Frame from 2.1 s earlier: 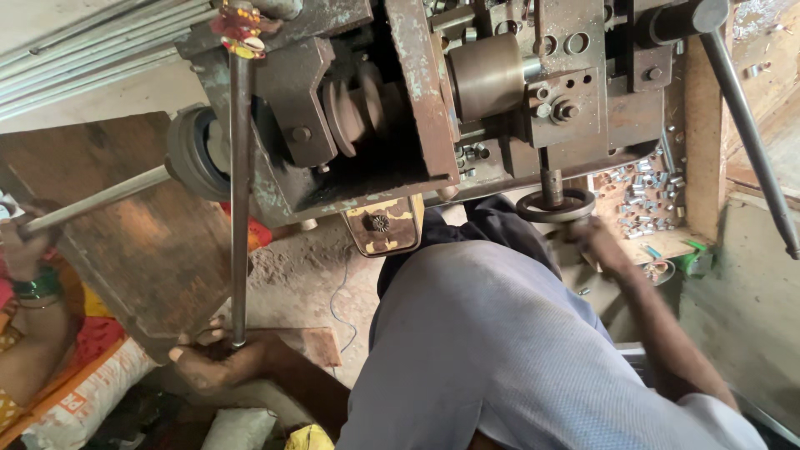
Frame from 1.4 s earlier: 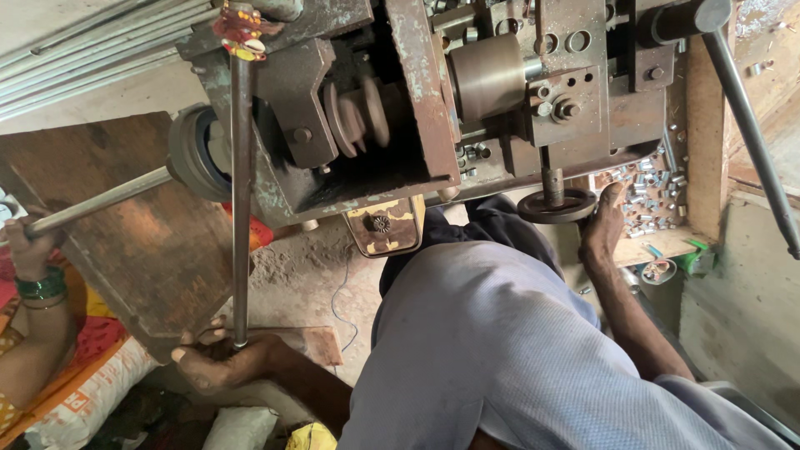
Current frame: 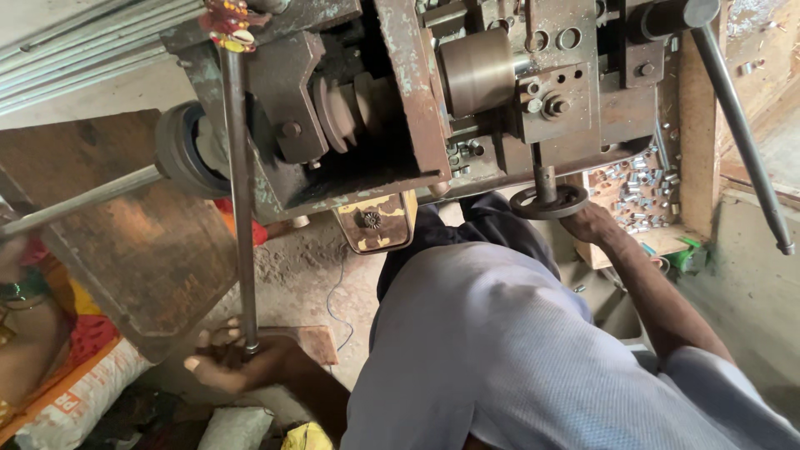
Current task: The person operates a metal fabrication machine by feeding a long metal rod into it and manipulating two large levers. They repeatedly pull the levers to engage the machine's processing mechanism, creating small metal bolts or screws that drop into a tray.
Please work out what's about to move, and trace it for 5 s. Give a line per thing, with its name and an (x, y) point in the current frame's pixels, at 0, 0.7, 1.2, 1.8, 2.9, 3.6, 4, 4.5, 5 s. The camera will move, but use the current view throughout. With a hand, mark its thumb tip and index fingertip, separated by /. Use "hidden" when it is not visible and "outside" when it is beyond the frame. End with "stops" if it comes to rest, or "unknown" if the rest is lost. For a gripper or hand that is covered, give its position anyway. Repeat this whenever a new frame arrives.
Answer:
left hand: (200, 355)/(205, 332) (195, 336)/(166, 354) (194, 355)/(168, 341) (209, 340)/(175, 358) (191, 343)/(186, 341) (206, 331)/(176, 356) (205, 333)/(174, 354) (207, 331)/(180, 352) (225, 328)/(192, 357)
right hand: (548, 209)/(540, 203) (524, 221)/(520, 228) (616, 184)/(581, 215) (568, 205)/(552, 219) (546, 244)/(532, 244) (620, 183)/(583, 215) (622, 180)/(577, 201) (538, 202)/(533, 211) (538, 205)/(535, 199)

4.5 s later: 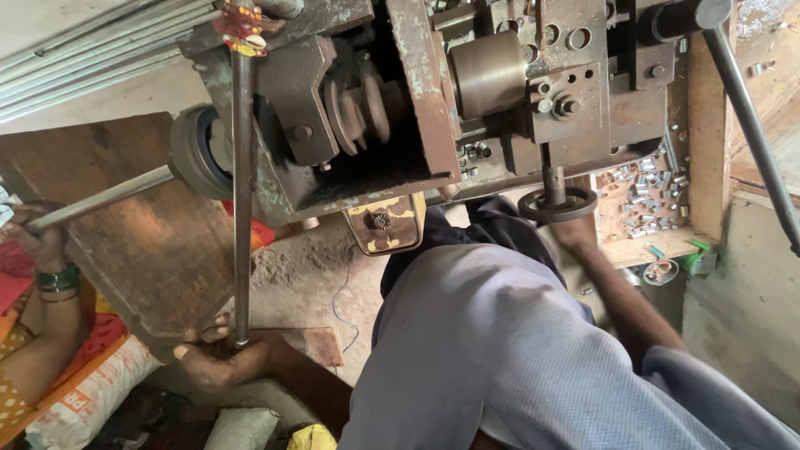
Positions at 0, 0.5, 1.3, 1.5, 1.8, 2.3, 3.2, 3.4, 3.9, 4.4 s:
left hand: (210, 330)/(183, 351) (228, 327)/(195, 357) (211, 331)/(182, 358) (208, 330)/(176, 355) (208, 330)/(178, 355) (199, 331)/(179, 334) (221, 331)/(190, 355) (205, 335)/(171, 351) (204, 340)/(179, 356) (207, 337)/(182, 347)
right hand: (540, 202)/(535, 211) (540, 205)/(537, 199) (565, 211)/(551, 220) (619, 185)/(582, 203) (621, 183)/(593, 216) (528, 219)/(527, 226) (530, 216)/(524, 218) (588, 217)/(572, 220) (618, 191)/(580, 198) (626, 185)/(577, 200)

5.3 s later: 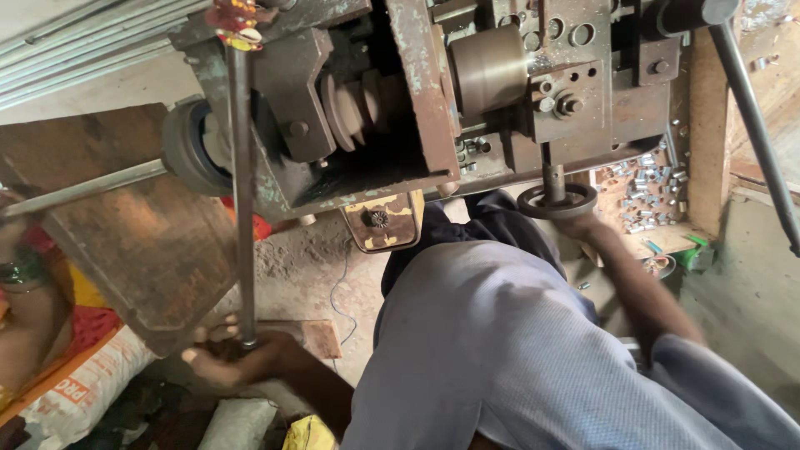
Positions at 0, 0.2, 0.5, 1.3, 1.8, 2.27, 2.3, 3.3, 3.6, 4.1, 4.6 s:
left hand: (220, 323)/(186, 354) (227, 324)/(192, 348) (184, 350)/(183, 331) (202, 319)/(174, 348) (212, 317)/(177, 348) (215, 316)/(181, 348) (217, 317)/(183, 350) (208, 321)/(180, 350) (213, 319)/(184, 349) (212, 322)/(179, 350) (220, 321)/(185, 349)
right hand: (539, 208)/(535, 206) (542, 209)/(537, 201) (578, 215)/(568, 208) (625, 176)/(593, 206) (539, 208)/(530, 224) (532, 229)/(524, 233) (520, 218)/(517, 229) (602, 193)/(572, 194) (630, 178)/(581, 191) (622, 182)/(587, 214) (581, 216)/(567, 220)

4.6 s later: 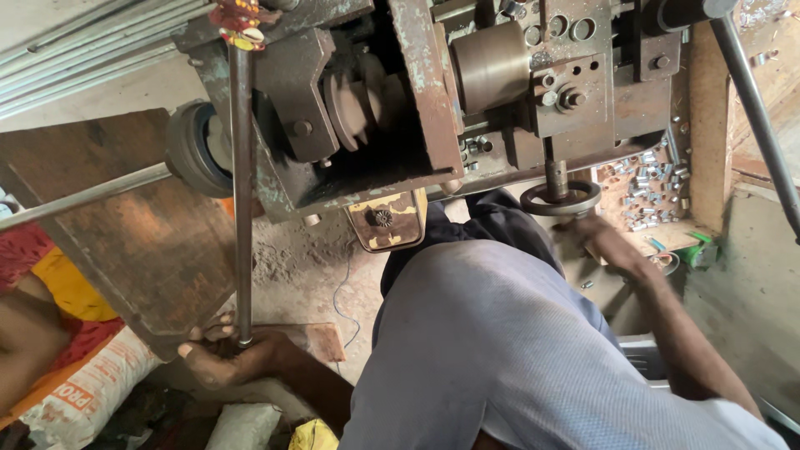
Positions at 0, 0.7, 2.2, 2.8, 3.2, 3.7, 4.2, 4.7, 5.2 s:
left hand: (222, 324)/(187, 352) (208, 332)/(177, 352) (203, 327)/(173, 347) (230, 322)/(200, 344) (207, 327)/(178, 351) (213, 322)/(185, 354) (212, 323)/(181, 352) (215, 318)/(181, 349) (225, 326)/(196, 348)
right hand: (581, 217)/(566, 221) (574, 221)/(560, 223) (545, 198)/(542, 202) (547, 201)/(541, 194) (578, 202)/(574, 188) (624, 180)/(578, 190) (630, 176)/(584, 201) (584, 204)/(574, 205) (547, 201)/(543, 195)

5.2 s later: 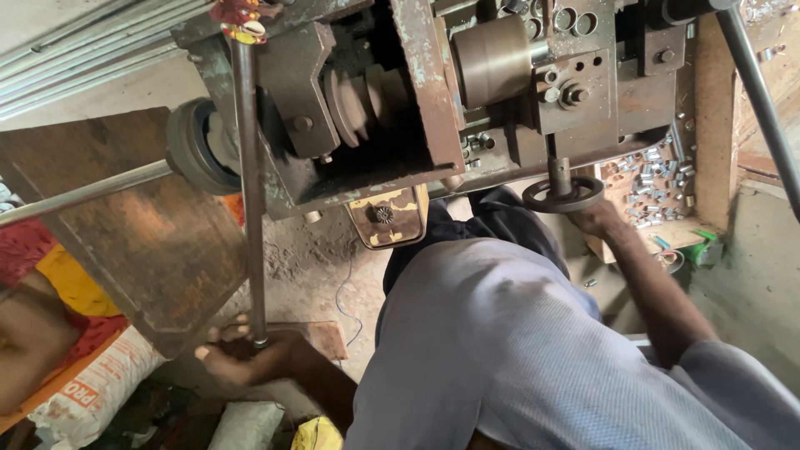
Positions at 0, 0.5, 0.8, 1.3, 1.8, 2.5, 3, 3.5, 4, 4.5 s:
long steel lever with decorated top: (251, 193) (244, 196) (245, 193) (249, 193) (285, 165) (328, 144) (249, 187) (248, 195) stops
round metal handwheel: (562, 195) (562, 199) (564, 196) (566, 199) (588, 213) (603, 225) (559, 207) (562, 202) stops
left hand: (228, 325)/(200, 347) (210, 320)/(178, 352) (214, 322)/(182, 349) (214, 332)/(182, 347) (198, 313)/(222, 289) (234, 281)/(245, 261) (178, 346)/(194, 320) (216, 322)/(186, 350) (218, 322)/(185, 354) (225, 325)/(198, 353)
right hand: (549, 201)/(545, 195) (547, 207)/(541, 203) (614, 188)/(584, 191) (631, 173)/(600, 208) (550, 220)/(547, 232) (582, 231)/(573, 217) (543, 212)/(540, 203) (628, 182)/(584, 192) (628, 173)/(583, 197) (595, 205)/(583, 204)

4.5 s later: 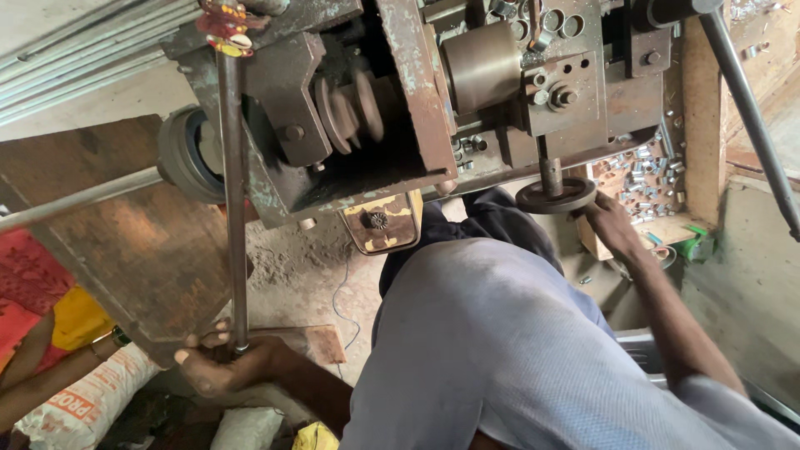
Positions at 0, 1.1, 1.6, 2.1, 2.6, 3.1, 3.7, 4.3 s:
left hand: (218, 330)/(191, 359) (205, 340)/(181, 353) (215, 341)/(187, 355) (209, 337)/(177, 356) (211, 323)/(178, 352) (193, 371)/(219, 343) (186, 365)/(207, 334) (180, 370)/(204, 333)
right hand: (586, 201)/(574, 201) (532, 217)/(526, 228) (620, 172)/(589, 207) (576, 198)/(559, 212) (553, 242)/(531, 242) (524, 217)/(524, 220) (572, 228)/(559, 226) (616, 183)/(577, 192)

